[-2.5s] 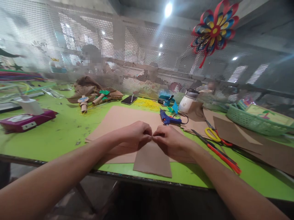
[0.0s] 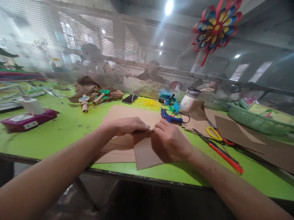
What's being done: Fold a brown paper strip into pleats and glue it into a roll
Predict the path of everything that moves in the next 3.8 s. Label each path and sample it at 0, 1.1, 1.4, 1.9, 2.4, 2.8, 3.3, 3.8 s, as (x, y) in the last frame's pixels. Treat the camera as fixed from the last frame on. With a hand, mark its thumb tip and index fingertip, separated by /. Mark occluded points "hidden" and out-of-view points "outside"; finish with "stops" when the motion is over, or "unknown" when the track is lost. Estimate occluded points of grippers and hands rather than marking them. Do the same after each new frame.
brown paper strip: (151, 149) (154, 143) (156, 145) (155, 146) (154, 148) (154, 147) (156, 148) (158, 146)
left hand: (151, 127)/(141, 136) (154, 129)/(145, 135) (154, 130)/(147, 136) (153, 129)/(152, 134) (151, 132)/(150, 137) (151, 131)/(151, 135) (149, 135)/(150, 139) (150, 134)/(147, 138)
right hand: (156, 134)/(156, 137) (162, 119)/(161, 129) (162, 122)/(165, 131) (158, 132)/(156, 127) (159, 134)/(157, 133) (159, 131)/(158, 131) (161, 131)/(161, 134) (163, 130)/(164, 131)

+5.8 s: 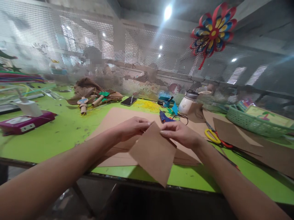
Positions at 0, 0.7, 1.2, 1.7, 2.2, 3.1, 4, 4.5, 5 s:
brown paper strip: (154, 153) (149, 153) (150, 154) (150, 154) (150, 154) (147, 154) (150, 150) (154, 147) (155, 145)
left hand: (154, 124)/(155, 133) (145, 138)/(145, 138) (145, 140)/(145, 140) (145, 140)/(144, 141) (139, 142)/(143, 142) (149, 137)/(144, 140) (153, 133)/(148, 140) (155, 132)/(151, 137) (152, 132)/(155, 133)
right hand: (161, 135)/(158, 136) (158, 141)/(155, 144) (156, 141)/(156, 145) (157, 143)/(156, 145) (160, 146)/(158, 145) (159, 139)/(154, 140) (159, 133)/(155, 136) (160, 123)/(159, 133) (159, 128)/(160, 132)

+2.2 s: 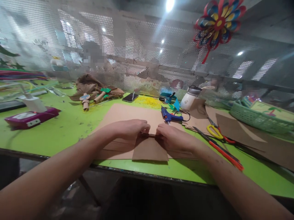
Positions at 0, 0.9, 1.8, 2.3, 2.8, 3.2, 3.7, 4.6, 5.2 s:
brown paper strip: (151, 149) (149, 148) (151, 144) (155, 142) (156, 139) (157, 141) (157, 142) (161, 140) (163, 131)
left hand: (140, 137)/(144, 137) (150, 132)/(145, 135) (154, 128)/(149, 135) (156, 127)/(152, 132) (153, 127)/(156, 128) (154, 126)/(158, 129) (154, 129)/(156, 131) (153, 129)/(147, 134) (153, 121)/(147, 127)
right hand: (161, 141)/(159, 140) (160, 134)/(155, 135) (160, 128)/(156, 131) (161, 118)/(160, 128) (160, 123)/(161, 127) (160, 122)/(161, 127) (158, 127)/(159, 130) (162, 124)/(165, 126) (173, 111)/(172, 118)

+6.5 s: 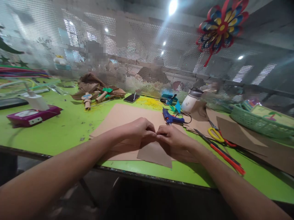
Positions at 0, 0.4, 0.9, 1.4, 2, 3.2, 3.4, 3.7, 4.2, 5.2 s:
brown paper strip: (155, 152) (153, 149) (153, 149) (153, 146) (153, 147) (147, 144) (147, 144) (148, 143) (153, 143) (154, 143)
left hand: (155, 137)/(154, 138) (152, 135)/(150, 136) (151, 136)/(150, 138) (139, 140)/(147, 137) (139, 139)/(147, 139) (154, 129)/(148, 136) (156, 131)/(149, 135) (155, 131)/(149, 136) (157, 131)/(154, 135) (154, 132)/(151, 136)
right hand: (157, 138)/(157, 142) (158, 138)/(156, 140) (155, 137)/(154, 139) (162, 138)/(159, 143) (168, 140)/(160, 142) (159, 134)/(158, 138) (158, 135)/(158, 138) (157, 134)/(155, 135) (159, 127)/(164, 137) (161, 130)/(169, 139)

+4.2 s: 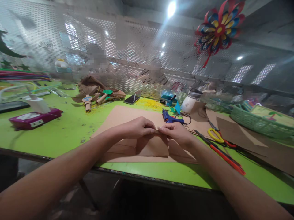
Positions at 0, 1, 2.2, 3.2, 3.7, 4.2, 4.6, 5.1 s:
brown paper strip: (153, 145) (153, 145) (158, 146) (156, 139) (166, 140) (157, 134) (153, 149) (154, 149)
right hand: (159, 129)/(163, 138) (160, 131)/(168, 140) (158, 133)/(158, 139) (165, 130)/(165, 136) (174, 124)/(167, 118) (167, 128)/(163, 127) (155, 135)/(155, 139) (155, 139)/(153, 140)

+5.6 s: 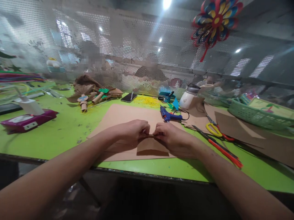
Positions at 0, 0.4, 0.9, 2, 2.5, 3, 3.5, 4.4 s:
brown paper strip: (153, 144) (152, 143) (152, 145) (147, 144) (152, 137) (156, 135) (155, 138) (152, 137)
left hand: (143, 137)/(146, 136) (138, 137)/(146, 138) (144, 138)/(147, 140) (154, 129)/(149, 136) (153, 127)/(153, 132) (152, 129)/(150, 133) (152, 131)/(148, 136) (143, 131)/(144, 134)
right hand: (158, 137)/(157, 141) (162, 138)/(158, 140) (166, 139)/(160, 141) (156, 132)/(153, 132) (157, 125)/(158, 131) (161, 124)/(160, 128) (159, 129)/(157, 131) (160, 129)/(165, 133)

